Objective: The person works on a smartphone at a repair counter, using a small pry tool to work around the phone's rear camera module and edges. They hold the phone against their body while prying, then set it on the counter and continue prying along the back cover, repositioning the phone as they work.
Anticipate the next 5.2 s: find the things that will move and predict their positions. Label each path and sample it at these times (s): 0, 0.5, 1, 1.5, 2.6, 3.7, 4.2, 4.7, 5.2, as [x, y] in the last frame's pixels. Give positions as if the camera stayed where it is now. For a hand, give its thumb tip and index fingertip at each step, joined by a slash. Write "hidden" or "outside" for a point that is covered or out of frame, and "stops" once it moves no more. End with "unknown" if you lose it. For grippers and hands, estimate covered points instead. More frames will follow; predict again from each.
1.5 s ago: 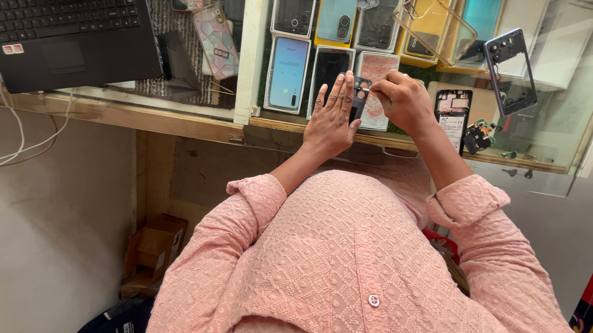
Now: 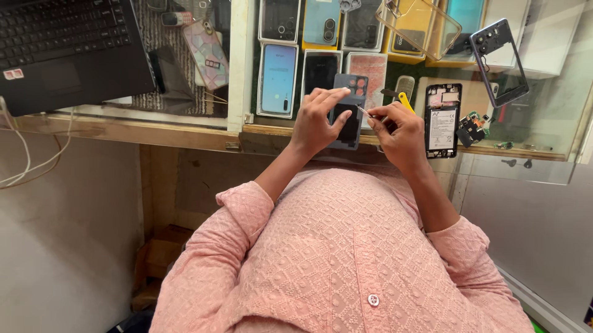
thin metal pry tool: [370, 114] [373, 130] [385, 111] [375, 123] [359, 140] [374, 106] [374, 105] [374, 102] [376, 98]
left hand: [349, 113]/[348, 89] [352, 118]/[352, 122] [260, 115]/[265, 123] [233, 188]/[230, 185] [275, 118]/[275, 129] [370, 122]/[355, 73] stops
right hand: [369, 120]/[370, 113] [364, 130]/[366, 125] [387, 115]/[389, 109] [373, 126]/[376, 120] [357, 144]/[358, 140] [376, 114]/[372, 101] [376, 107]/[368, 97] [377, 106]/[371, 98] [379, 104]/[372, 93]

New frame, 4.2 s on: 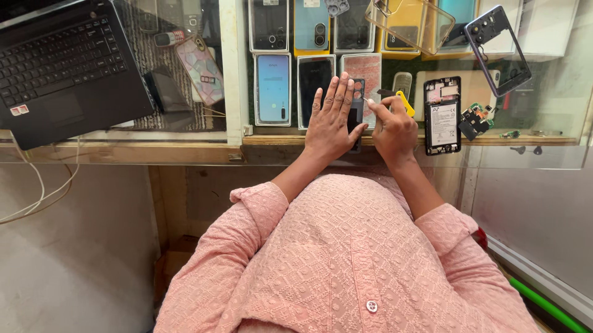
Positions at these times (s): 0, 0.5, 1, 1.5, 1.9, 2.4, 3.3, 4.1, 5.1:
left hand: [369, 124]/[351, 79] [369, 121]/[351, 77] [366, 120]/[350, 76] [368, 119]/[352, 76] [362, 121]/[354, 83] [359, 119]/[354, 84] stops

